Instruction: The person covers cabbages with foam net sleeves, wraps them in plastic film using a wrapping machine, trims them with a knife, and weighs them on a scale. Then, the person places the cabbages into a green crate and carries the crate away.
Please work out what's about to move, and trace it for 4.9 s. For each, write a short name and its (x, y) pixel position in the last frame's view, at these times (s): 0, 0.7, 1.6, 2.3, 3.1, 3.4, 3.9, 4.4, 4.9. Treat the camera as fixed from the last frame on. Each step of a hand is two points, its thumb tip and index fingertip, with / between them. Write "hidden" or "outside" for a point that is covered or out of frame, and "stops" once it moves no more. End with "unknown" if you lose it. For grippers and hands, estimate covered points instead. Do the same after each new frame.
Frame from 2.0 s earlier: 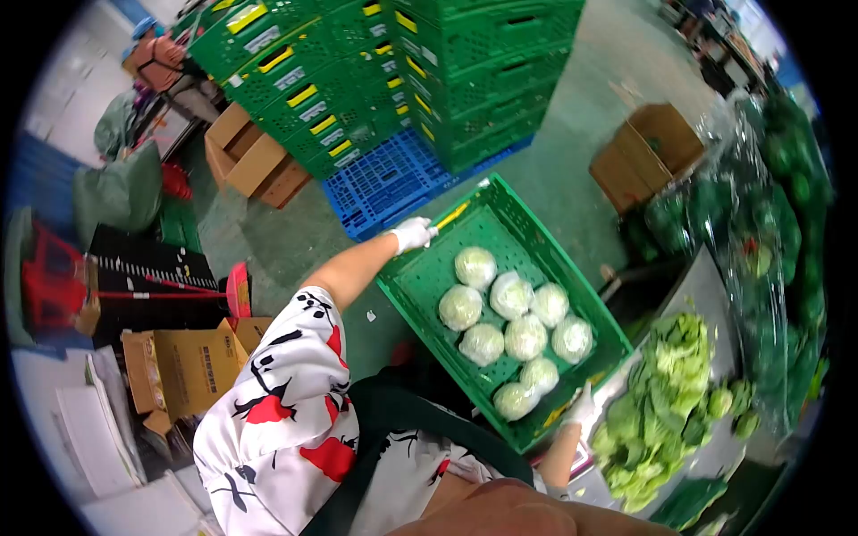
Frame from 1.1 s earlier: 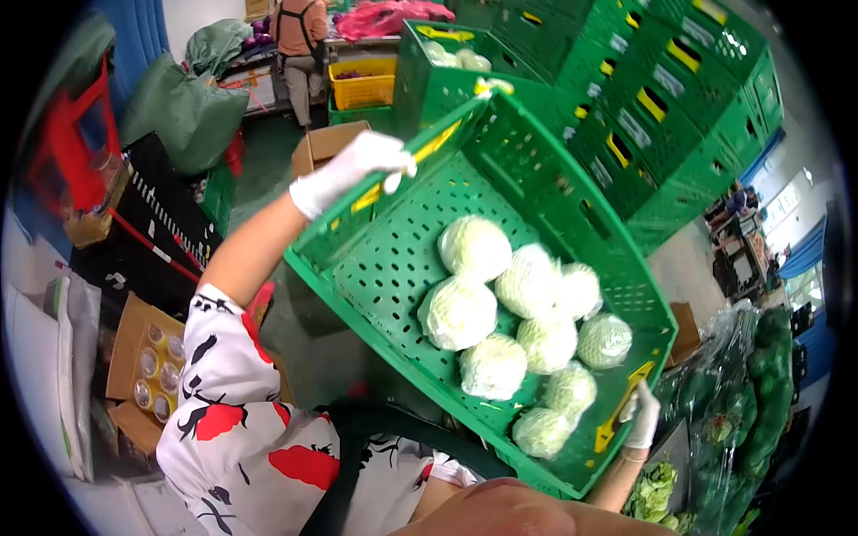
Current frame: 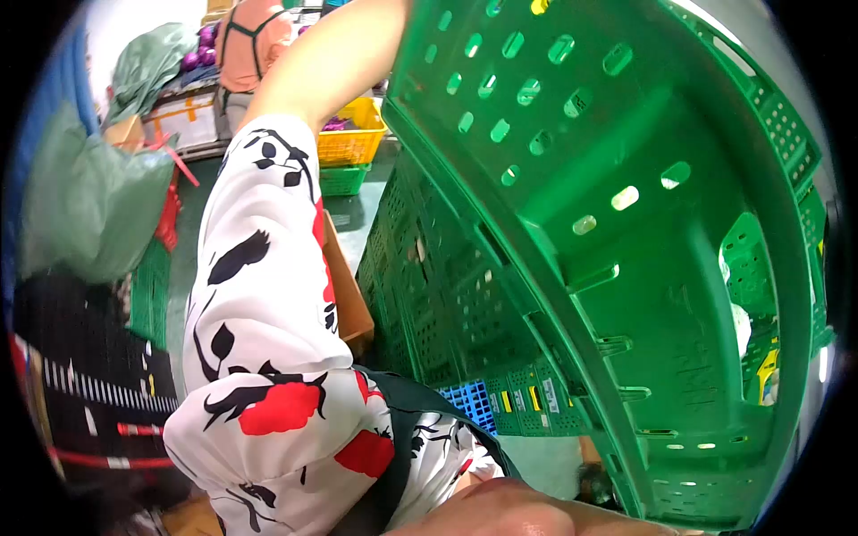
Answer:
green crate of wrapped cabbages: (617, 268) (575, 255) (543, 207) (548, 197) (694, 240) stops
left hand: outside/(511, 12) (523, 31)/(532, 42) (421, 90)/(422, 100) (418, 85)/(424, 98) (384, 350)/(376, 352) (452, 449)/(444, 445) (492, 517)/(484, 513) outside outside
right hand: (789, 380)/(783, 394) (744, 322)/(734, 330) (654, 345)/(641, 345) (616, 359)/(606, 354) outside outside outside outside outside

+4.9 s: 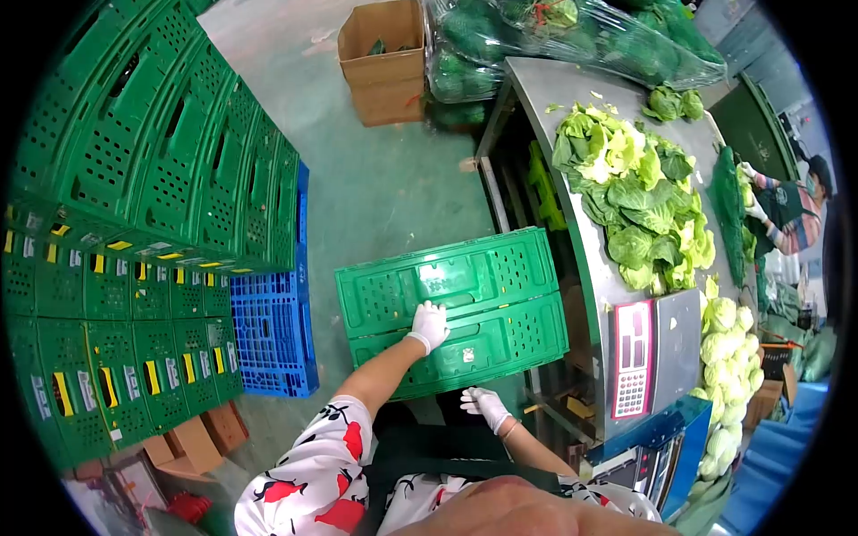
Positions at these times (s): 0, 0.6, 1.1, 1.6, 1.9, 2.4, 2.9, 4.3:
green folding crate: (452, 311) (454, 309) (453, 330) (460, 328) (460, 323) (464, 316) (480, 317) (507, 333)
left hand: (447, 332)/(439, 309) (428, 243)/(430, 223) (431, 332)/(412, 317) (410, 338)/(394, 327) (334, 355)/(321, 339) (345, 349)/(332, 336) (397, 364)/(368, 343) (730, 348)/(741, 324)
right hand: (467, 389)/(460, 393) (439, 318)/(452, 321) (480, 317)/(494, 316) (517, 313)/(529, 304) (581, 300)/(590, 306) (586, 294)/(593, 291) (719, 448)/(743, 418) (691, 480)/(694, 474)

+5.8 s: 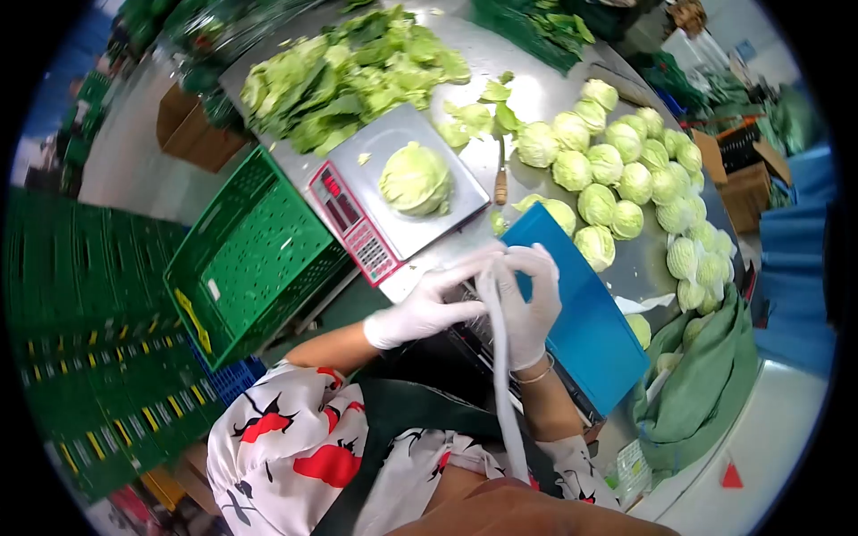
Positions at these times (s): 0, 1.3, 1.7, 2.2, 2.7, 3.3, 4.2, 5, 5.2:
pale green cabbage: (414, 180) (413, 189) (409, 273) (585, 341) (598, 363) (598, 363) (515, 421) (482, 429) (437, 415)
white foam net sleeve: (500, 348) (411, 184) (420, 271) (581, 332) (593, 344) (593, 344) (517, 424) (483, 430) (438, 416)
clear plastic film sheet: hidden hidden hidden hidden hidden (545, 448) (530, 427) (490, 443) (442, 422)
left hand: (486, 310)/(499, 259) (365, 165)/(379, 174) (392, 228)/(427, 233) (569, 263)/(594, 231) (564, 332)/(572, 280) (473, 392)/(475, 391) (504, 422)/(514, 391) (431, 388)/(445, 377) (400, 393)/(407, 399)
right hand: (499, 270)/(508, 262) (445, 148)/(453, 154) (448, 213)/(442, 232) (617, 355)/(605, 324) (604, 383)/(626, 378) (561, 480)/(560, 473) (546, 437)/(533, 412) (524, 463)/(507, 467) (468, 443)/(462, 446)

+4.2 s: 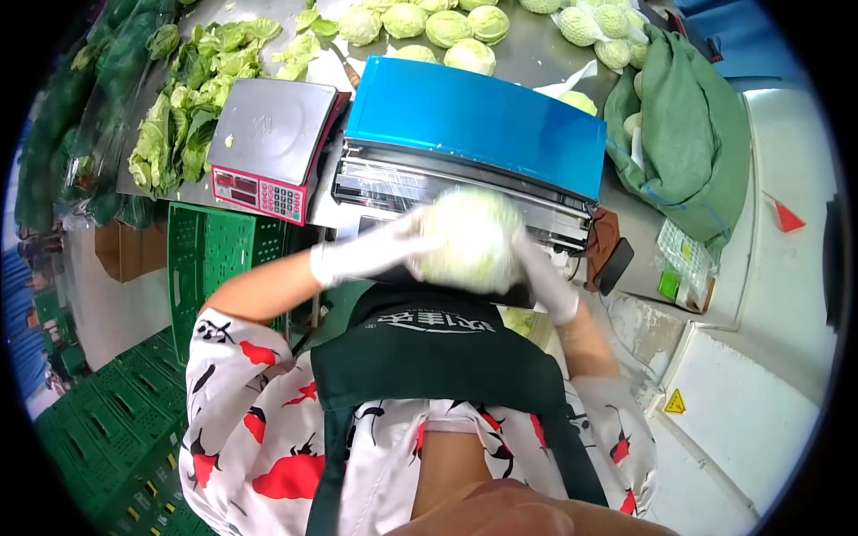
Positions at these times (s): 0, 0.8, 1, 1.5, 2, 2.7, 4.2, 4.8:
pale green cabbage: (468, 241) (447, 275) (429, 301) (407, 317) (293, 253) (216, 277) stops
pale green cabbage: (359, 24) (359, 24) (359, 24) (359, 24) (359, 24) (359, 24) (233, 100) (232, 87)
white foam net sleeve: (468, 241) (448, 275) (429, 301) (407, 317) (292, 253) (216, 277) stops
wooden-handled knife: (346, 66) (346, 66) (346, 66) (346, 66) (346, 66) (346, 66) (293, 25) (220, 85)
clear plastic film sheet: (463, 228) (447, 281) (428, 305) (410, 304) (294, 253) (216, 277) stops
left hand: (440, 243)/(448, 214) (370, 264)/(381, 248) (384, 301)/(395, 302) (369, 206)/(398, 190) (252, 222)/(290, 215) (354, 28)/(320, 20) (249, 109)/(205, 101) (245, 86)/(217, 83)
right hand: (510, 235)/(489, 225) (539, 291)/(524, 306) (486, 311)/(484, 318) (395, 278)/(377, 270) (446, 162)/(443, 151) (399, 32)/(394, 34) (301, 38)/(314, 44) (232, 83)/(233, 64)

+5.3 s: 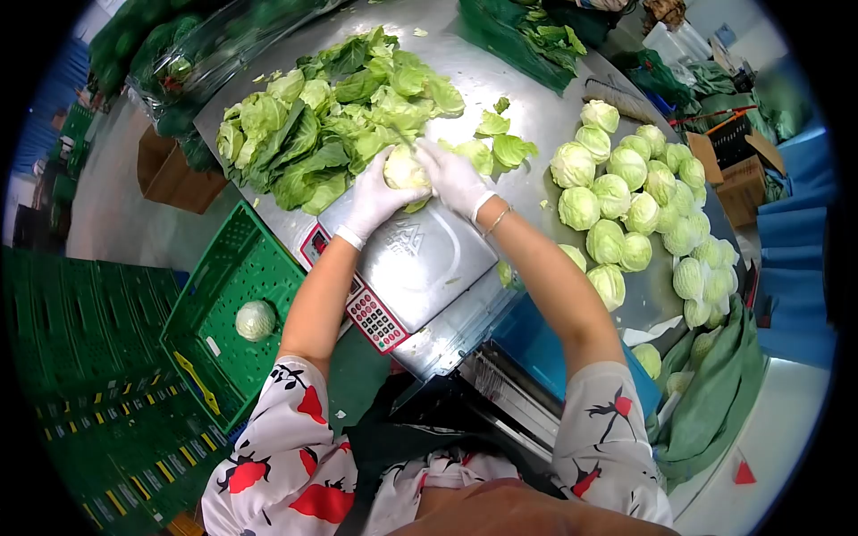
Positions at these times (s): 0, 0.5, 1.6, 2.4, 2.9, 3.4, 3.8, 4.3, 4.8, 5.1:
pale green cabbage: (406, 172) (395, 176) (380, 194) (408, 218) (406, 199) (406, 199) (422, 182) (608, 387) (593, 396) (593, 396)
white foam net sleeve: hidden hidden hidden hidden hidden hidden hidden hidden (708, 396) (601, 483)
wooden-handled knife: (413, 145) hidden (454, 115) (498, 185) (498, 227) stops
left hand: (425, 195)/(390, 149) (409, 199)/(366, 158) (339, 187)/(375, 181) (396, 222)/(361, 188) (230, 227)/(208, 214) (388, 239)/(329, 168) (424, 205)/(415, 179) (593, 417)/(628, 364) (619, 398)/(637, 367) (616, 454)/(632, 428)
right hand: (422, 156)/(423, 141) (436, 119)/(436, 115) (440, 131)/(464, 111) (498, 200)/(501, 201) (499, 201)/(511, 198) (579, 291)/(580, 271) (667, 377)/(665, 370) (670, 308)/(683, 314) (714, 350)/(716, 332) (635, 431)/(632, 417)

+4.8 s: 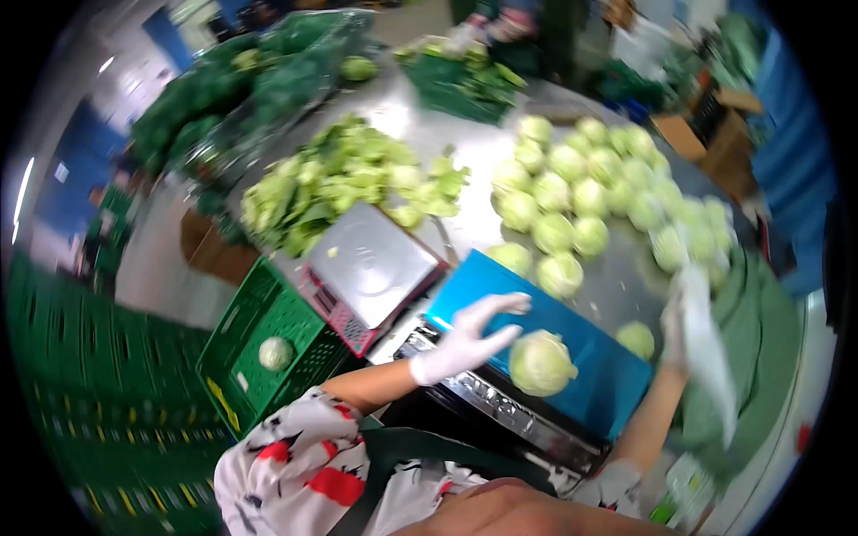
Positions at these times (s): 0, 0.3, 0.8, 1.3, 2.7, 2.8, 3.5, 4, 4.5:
pale green cabbage: (540, 363) (540, 363) (540, 363) (540, 363) (540, 378) (543, 381) (543, 381) (541, 374) (449, 457)
white foam net sleeve: (706, 348) (507, 430) (413, 471) (468, 437) (544, 371) (546, 375) (546, 375) (542, 370) (449, 457)
clear plastic film sheet: hidden hidden hidden hidden hidden hidden (465, 456) (484, 438) (461, 439)
left hand: (517, 335)/(526, 299) (508, 386)/(523, 355) (432, 420)/(441, 442) (447, 408)/(472, 401) (523, 355)/(527, 331) (491, 349)/(493, 319) (383, 436)/(398, 426) (520, 398)/(545, 342) (442, 454)/(440, 443)
right hand: (694, 294)/(688, 273) (529, 359)/(527, 347) (470, 464)/(462, 443) (515, 454)/(520, 447) (576, 375)/(587, 364) (579, 397)/(596, 387) (532, 535)/(534, 529) (532, 403)/(573, 353) (463, 466)/(464, 466)

